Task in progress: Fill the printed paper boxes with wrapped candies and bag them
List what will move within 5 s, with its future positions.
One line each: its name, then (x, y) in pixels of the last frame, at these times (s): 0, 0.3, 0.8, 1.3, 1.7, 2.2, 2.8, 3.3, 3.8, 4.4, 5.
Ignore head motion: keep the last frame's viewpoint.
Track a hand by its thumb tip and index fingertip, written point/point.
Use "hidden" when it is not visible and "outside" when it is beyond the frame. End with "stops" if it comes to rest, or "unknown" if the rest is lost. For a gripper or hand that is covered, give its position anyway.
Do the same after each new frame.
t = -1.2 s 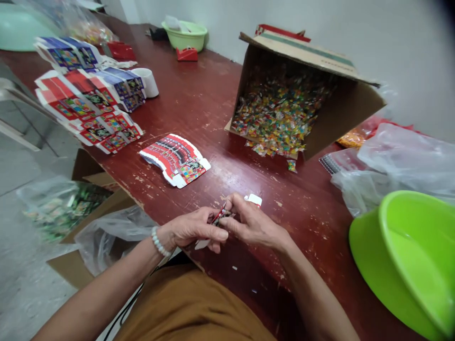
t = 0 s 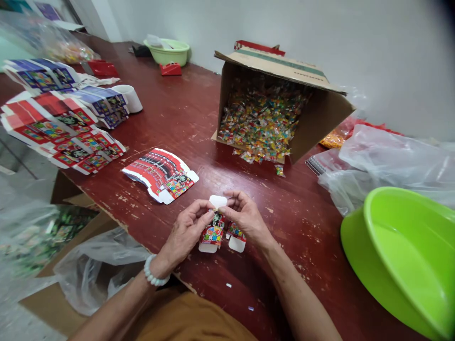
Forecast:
red printed paper candy box: (213, 227) (211, 230) (208, 226) (206, 221) (177, 243) (199, 240) (199, 244) (195, 245) (196, 244) (196, 238) (187, 246)
small wrapped candy: (279, 170) (279, 170) (279, 170) (279, 170) (259, 185) (209, 219) (206, 231) (206, 228) hidden hidden hidden
left hand: (216, 213)/(214, 210) (213, 208)/(215, 210) (211, 201)/(221, 211) (215, 208)/(213, 204) (183, 233)/(183, 220) (197, 250)/(201, 227) (212, 248)/(214, 234) (199, 221)/(212, 230) (203, 222)/(211, 226) (193, 203)/(217, 208) (190, 218)/(203, 213)
right hand: (219, 208)/(222, 203) (220, 209)/(218, 211) (215, 203)/(215, 207) (245, 182)/(243, 179) (271, 171)/(269, 170) (208, 219)/(211, 217) (209, 236)/(202, 228) (209, 217)/(207, 201) (205, 226)/(201, 213) (199, 220)/(204, 223) (186, 237)/(187, 232)

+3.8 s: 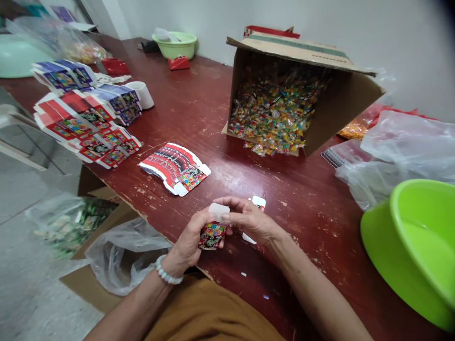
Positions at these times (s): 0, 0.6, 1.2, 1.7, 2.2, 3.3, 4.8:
red printed paper candy box: (213, 233) (212, 228) (202, 234) (172, 256) (158, 275) hidden hidden
red printed paper candy box: (256, 208) (256, 208) (256, 208) (256, 208) (256, 208) (249, 218) hidden
left hand: (219, 212)/(225, 216) (208, 194)/(230, 199) (205, 208)/(217, 204) (174, 226)/(187, 214) unknown
right hand: (221, 216)/(215, 204) (215, 210)/(219, 213) (202, 226)/(203, 222) unknown

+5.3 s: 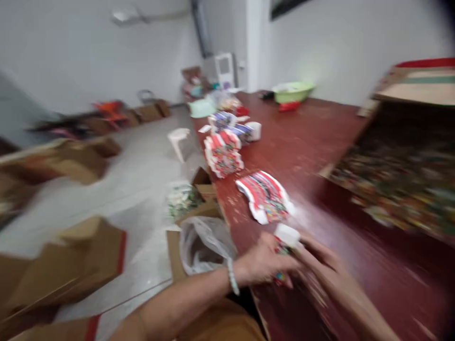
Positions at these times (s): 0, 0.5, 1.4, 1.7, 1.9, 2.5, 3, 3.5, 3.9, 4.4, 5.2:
red printed paper candy box: (284, 256) (303, 244) (319, 276) (318, 278) (313, 277) (309, 280) (313, 280) (307, 265) (287, 279) (302, 282) (309, 278)
small wrapped candy: hidden hidden hidden hidden hidden hidden hidden hidden (363, 240) (330, 262) (322, 270)
left hand: (305, 264)/(300, 267) (306, 250)/(288, 218) (311, 256)/(306, 243) (315, 261)/(312, 250) (318, 261)/(319, 261) (310, 244)/(322, 265) (319, 253)/(328, 262) (309, 244)/(301, 237) (285, 270)/(287, 251) (303, 287)/(294, 270) (316, 287)/(316, 271)
right hand: (301, 245)/(288, 244) (313, 238)/(322, 226) (321, 255)/(323, 245) (321, 257)/(322, 261) (322, 259)/(323, 249) (320, 258)/(316, 262) (324, 257)/(320, 261) (365, 220)/(356, 210) (361, 243)/(360, 234) (332, 254)/(337, 252) (327, 257)/(322, 264)

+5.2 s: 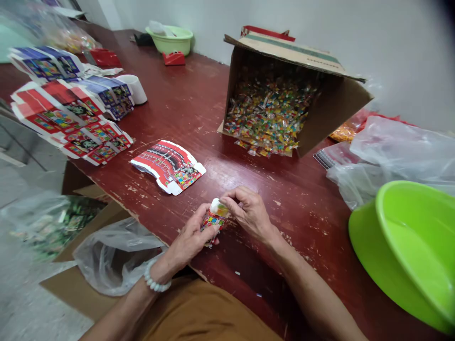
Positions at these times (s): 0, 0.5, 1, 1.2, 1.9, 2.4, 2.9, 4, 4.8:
left hand: (221, 225)/(221, 213) (224, 223)/(225, 209) (213, 201)/(222, 208) (217, 201)/(222, 208) (211, 194)/(223, 202) (204, 196)/(218, 198) (210, 198)/(224, 200) (229, 219)/(228, 213) (214, 207)/(228, 222)
right hand: (223, 198)/(222, 205) (223, 203)/(218, 206) (222, 205)/(222, 195) (216, 204)/(216, 204) (217, 203)/(215, 205) (211, 210)/(208, 201) (215, 207)/(211, 211) (225, 208)/(220, 204) (222, 214)/(222, 214)

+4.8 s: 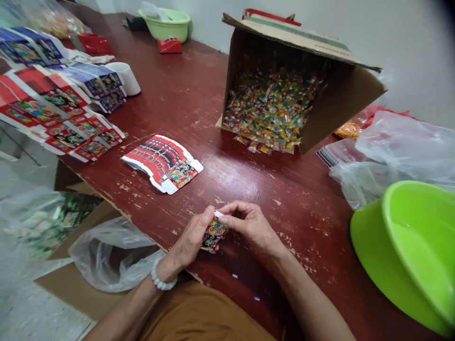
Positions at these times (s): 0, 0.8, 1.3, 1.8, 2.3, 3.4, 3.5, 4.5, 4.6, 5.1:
red printed paper candy box: (214, 232) (212, 231) (212, 231) (213, 231) (211, 225) (176, 322) outside hidden hidden hidden
left hand: (210, 209)/(226, 225) (214, 205)/(219, 226) (215, 204)/(223, 223) (218, 205)/(223, 224) (213, 209)/(222, 212) (173, 287)/(204, 286) (160, 311)/(199, 306) unknown
right hand: (218, 218)/(218, 217) (218, 215)/(213, 217) (221, 213)/(221, 218) (222, 217)/(227, 218) (216, 228)/(220, 201) (188, 308)/(181, 287) (184, 330)/(181, 295) (141, 335)/(154, 295) (155, 312)/(166, 279) (188, 181)/(195, 169)

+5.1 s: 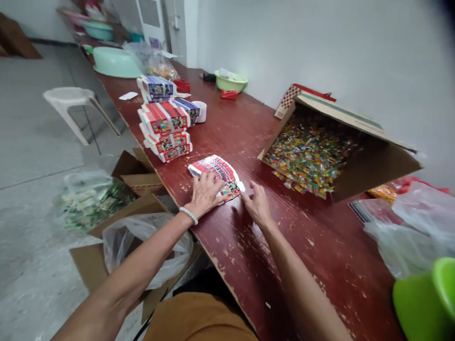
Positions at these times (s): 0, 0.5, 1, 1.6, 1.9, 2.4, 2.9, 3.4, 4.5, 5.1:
red printed paper candy box: (229, 190) (237, 190) (250, 230) (251, 237) (253, 254) (257, 253) (257, 233) (266, 233) (258, 243) (257, 246)
left hand: (228, 195)/(223, 183) (236, 197)/(232, 183) (260, 247)/(264, 248) (263, 267)/(261, 255) (272, 289)/(266, 272) (269, 286)/(265, 272) (276, 253)/(264, 249) (272, 234)/(255, 207) (263, 212)/(272, 225) (270, 218)/(270, 223)
right hand: (240, 194)/(244, 186) (253, 188)/(255, 192) (267, 208)/(264, 208) (258, 238)/(260, 229) (262, 256)/(267, 256) (266, 278)/(258, 221) (268, 241)/(267, 220) (278, 226)/(280, 213) (274, 227)/(270, 230) (266, 230)/(262, 229)

